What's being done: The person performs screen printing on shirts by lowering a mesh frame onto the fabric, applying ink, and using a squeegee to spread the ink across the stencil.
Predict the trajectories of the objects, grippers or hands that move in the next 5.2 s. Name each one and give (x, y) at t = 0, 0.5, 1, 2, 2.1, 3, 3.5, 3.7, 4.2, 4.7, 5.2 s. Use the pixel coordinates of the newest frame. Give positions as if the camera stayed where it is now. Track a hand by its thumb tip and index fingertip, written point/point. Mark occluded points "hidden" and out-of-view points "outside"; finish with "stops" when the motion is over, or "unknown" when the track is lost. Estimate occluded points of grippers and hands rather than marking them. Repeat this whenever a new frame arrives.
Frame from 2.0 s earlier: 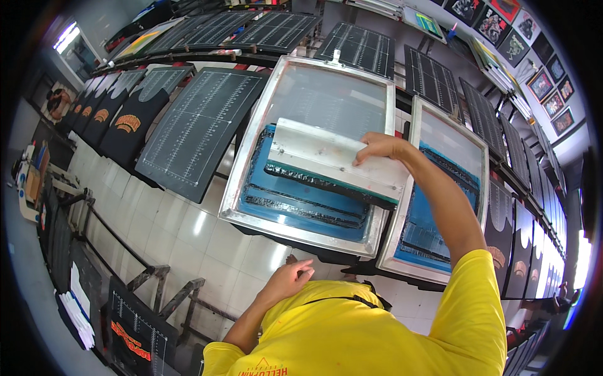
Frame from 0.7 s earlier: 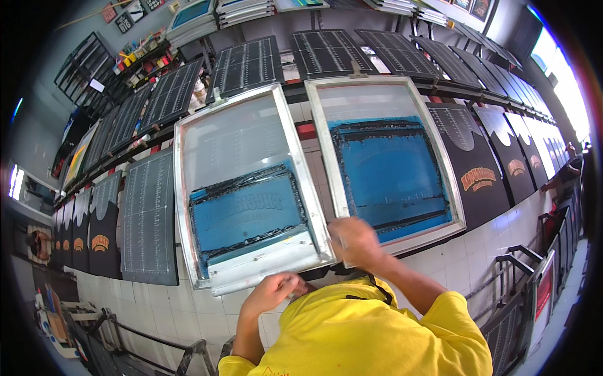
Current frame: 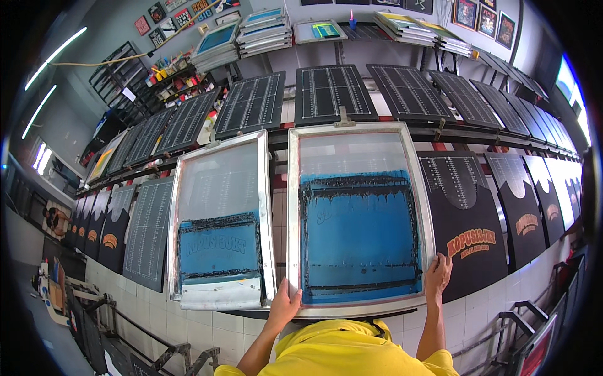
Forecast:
aluminium screen frame with small blue lettered stencil: (220, 216) (220, 216) (220, 216) (220, 216) (220, 216) (222, 224) (235, 215) (237, 214) (186, 205) (135, 214) (104, 227)
aluminium screen frame with large blue stencil: (358, 218) (355, 205) (347, 113) (334, 98) (334, 92) (334, 92) (334, 92) (334, 92) (334, 92) hidden hidden
left hand: (300, 291)/(283, 278) (291, 276)/(276, 264) (276, 136)/(281, 135) (283, 113)/(279, 114) (288, 114)/(282, 116) (168, 278)/(169, 277) (183, 263)/(187, 261) (186, 258)/(189, 256) (143, 253)/(147, 247) (106, 259)/(109, 253) (83, 265)/(87, 262)
right hand: (438, 258)/(439, 254) (438, 246)/(436, 245) (421, 131)/(420, 134) (392, 103)/(391, 107) (400, 105)/(401, 108) (295, 257)/(295, 252) (312, 241)/(318, 234) (312, 240)/(315, 234) (252, 237)/(256, 233) (165, 221)/(171, 219) (119, 225)/(123, 221)

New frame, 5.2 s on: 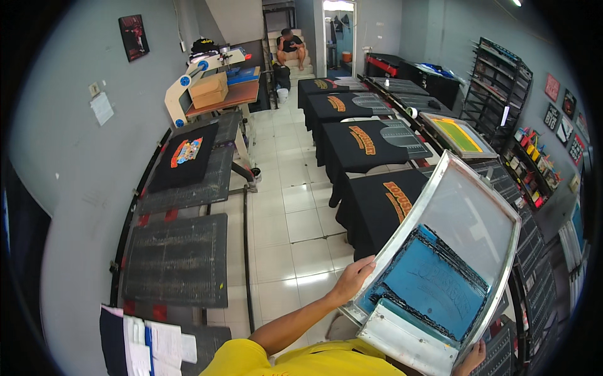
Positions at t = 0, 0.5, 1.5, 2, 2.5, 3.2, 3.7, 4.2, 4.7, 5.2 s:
aluminium screen frame with small blue lettered stencil: (443, 258) (377, 164) (336, 106) (341, 103) (347, 106) (348, 106) (348, 106) (345, 100) stops
aluminium-handled squeegee: (408, 340) (408, 340) (408, 340) (408, 340) (408, 340) (408, 340) (408, 340) (315, 112) (317, 109) (319, 108)
left hand: (373, 263)/(375, 257) (315, 158)/(317, 160) (300, 98)/(304, 102) (310, 97)/(314, 99) (319, 99)/(323, 102) (319, 102)/(324, 103) (318, 102)/(323, 103) (300, 99)/(298, 104) (308, 118)/(305, 120) (308, 117)/(303, 117)
right hand: (478, 340)/(479, 335) (434, 232)/(435, 230) (354, 146)/(358, 145) (345, 135)/(349, 136) (348, 136)/(352, 138) (346, 136)/(350, 138) (347, 138)/(350, 140) (310, 117)/(317, 112) (314, 113)/(318, 108) (317, 112)/(320, 109)

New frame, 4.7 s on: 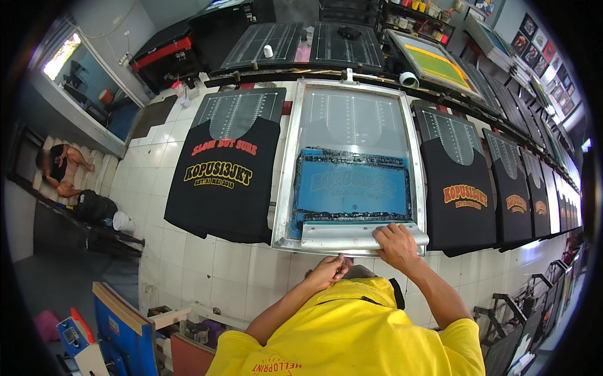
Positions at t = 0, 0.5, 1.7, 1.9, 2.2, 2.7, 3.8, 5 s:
aluminium-handled squeegee: (363, 236) (356, 230) (354, 176) (355, 158) (355, 178) (354, 171) (354, 203) (350, 248)
left hand: (341, 254)/(349, 264) (341, 255)/(345, 267) (342, 254)/(344, 267) (342, 254)/(344, 267) (342, 255)/(345, 268) (342, 254)/(345, 268) (344, 256)/(346, 273) (270, 220)/(268, 213)
right hand: (378, 247)/(378, 236) (374, 239)/(372, 230) (377, 182)/(374, 172) (375, 166)/(375, 155) (369, 186)/(369, 175) (370, 179)/(369, 168) (372, 213)/(372, 202) (423, 225)/(424, 219)

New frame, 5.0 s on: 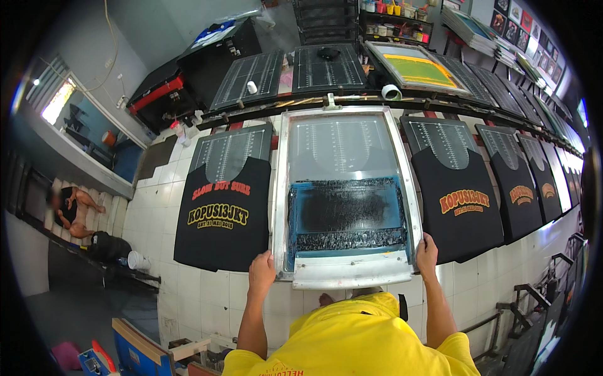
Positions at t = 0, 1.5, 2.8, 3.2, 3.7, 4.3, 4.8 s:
aluminium-handled squeegee: (352, 272) (350, 268) (346, 217) (346, 200) (346, 255) (345, 197) (346, 268)
left hand: (270, 255)/(268, 248) (303, 268)/(307, 257) (297, 220)/(303, 210) (297, 208)/(303, 200) (298, 254)/(303, 245) (296, 203)/(303, 194) (297, 270)/(303, 260)
right hand: (422, 240)/(423, 233) (399, 268)/(396, 255) (392, 222)/(389, 209) (395, 206)/(390, 198) (396, 253)/(393, 244) (392, 201)/(390, 193) (397, 268)/(393, 259)

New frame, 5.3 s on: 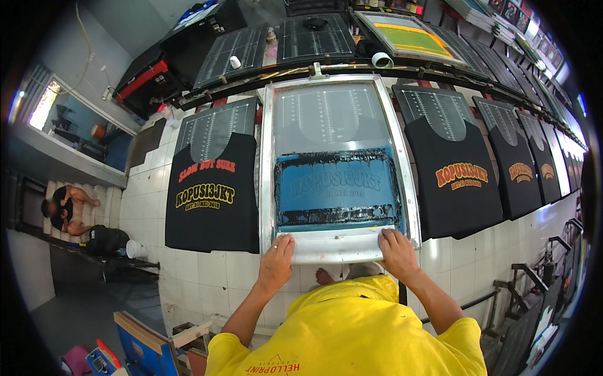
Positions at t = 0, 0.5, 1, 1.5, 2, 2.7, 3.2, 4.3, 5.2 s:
aluminium screen frame with small blue lettered stencil: (333, 164) (334, 161) (327, 163) (328, 163) (381, 163) (444, 165) (437, 156) stops
aluminium-handled squeegee: (336, 247) (334, 250) (334, 250) (334, 250) (334, 250) (334, 250) (334, 250) (334, 250) (455, 199)
left hand: (286, 256)/(291, 242) (263, 237)/(254, 226) (253, 226)/(252, 229) (248, 221)/(251, 224) (310, 239)/(307, 240) (397, 224)/(391, 227) (394, 207)/(390, 212) (405, 205)/(398, 205) (459, 237)/(461, 244)
right hand: (379, 258)/(382, 236) (414, 220)/(419, 209) (412, 211)/(409, 208) (412, 207)/(409, 201) (464, 209)/(459, 202) (502, 209)/(499, 203) (498, 194)/(495, 188) (496, 190)/(495, 184) (480, 207)/(482, 197)

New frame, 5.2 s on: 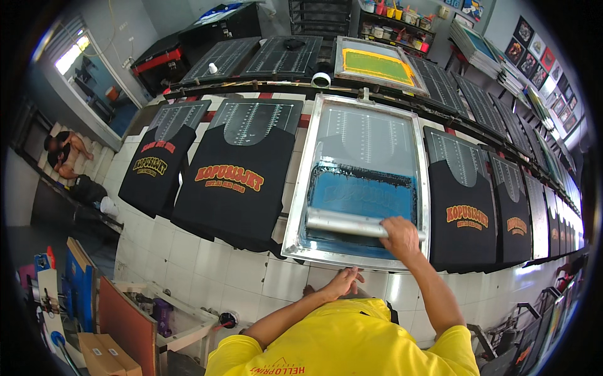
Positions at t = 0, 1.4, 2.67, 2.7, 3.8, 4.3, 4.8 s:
aluminium-handled squeegee: (360, 226) (391, 224) (393, 205) (391, 206) (390, 198) (393, 163) (393, 237)
left hand: (355, 266)/(360, 277) (346, 269)/(342, 260) (310, 234)/(318, 225) (310, 238)/(318, 228) (307, 234)/(320, 224) (317, 177)/(326, 173) (302, 251)/(312, 239)
right hand: (383, 239)/(385, 227) (383, 248)/(384, 238) (403, 253)/(403, 240) (402, 257)/(402, 243) (402, 251)/(402, 240) (404, 200)/(405, 192) (398, 265)/(398, 254)

